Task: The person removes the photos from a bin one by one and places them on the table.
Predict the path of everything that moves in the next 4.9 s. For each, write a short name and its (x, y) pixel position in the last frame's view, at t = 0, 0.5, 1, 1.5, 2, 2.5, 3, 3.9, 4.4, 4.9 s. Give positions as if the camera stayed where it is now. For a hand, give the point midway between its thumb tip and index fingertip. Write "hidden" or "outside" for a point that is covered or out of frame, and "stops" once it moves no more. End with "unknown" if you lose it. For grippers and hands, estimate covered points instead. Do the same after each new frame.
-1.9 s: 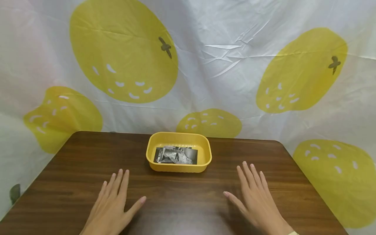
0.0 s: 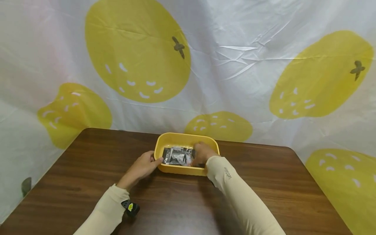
black-and-white photo of a seated woman in a ruffled gown: (186, 156) (187, 156) (189, 152) (197, 146) (194, 164) (183, 198) (182, 203) stops
right hand: (193, 156) (195, 154) (200, 145) (210, 138) (204, 151) (193, 180) (195, 188) (194, 183) (195, 152) (195, 160)

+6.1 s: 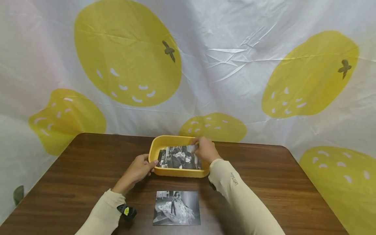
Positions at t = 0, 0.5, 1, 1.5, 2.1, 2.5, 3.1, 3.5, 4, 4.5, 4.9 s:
black-and-white photo of a couple in dark clothes: (183, 157) (190, 150) (207, 160) (220, 188) (222, 206) stops
right hand: (195, 147) (202, 139) (218, 147) (230, 172) (230, 189) (232, 191) (232, 191) (227, 175) (201, 155) (191, 162) (191, 159)

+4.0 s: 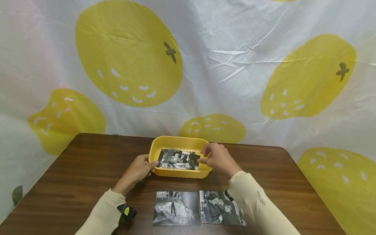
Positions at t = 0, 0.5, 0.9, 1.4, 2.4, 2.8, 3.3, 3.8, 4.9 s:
black-and-white photo of women at a bedside: (183, 160) (183, 160) (182, 158) (184, 158) (204, 150) (230, 161) (258, 183) (271, 206) (269, 213)
right hand: (201, 155) (191, 162) (191, 160) (195, 150) (215, 140) (238, 148) (263, 169) (275, 190) (275, 194)

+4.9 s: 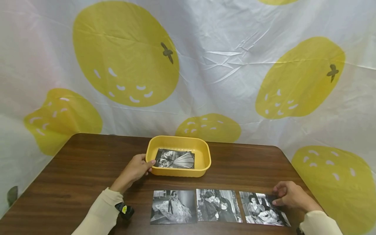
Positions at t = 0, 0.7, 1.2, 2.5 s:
right hand: (270, 192) (230, 150) (199, 146) (193, 150)

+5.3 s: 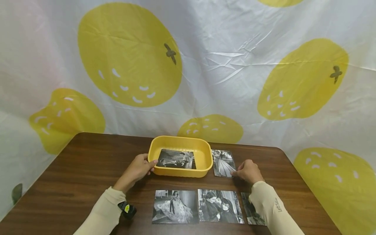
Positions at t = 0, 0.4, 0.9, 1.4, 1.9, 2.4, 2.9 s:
right hand: (234, 170) (228, 150) (200, 143) (185, 157) (187, 158) (191, 150) (194, 146)

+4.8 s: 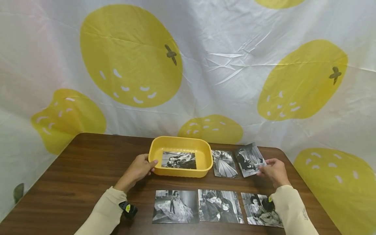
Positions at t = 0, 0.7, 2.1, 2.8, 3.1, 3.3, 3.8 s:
right hand: (260, 163) (259, 174) (210, 138) (188, 159) (188, 158) (189, 156) (194, 147)

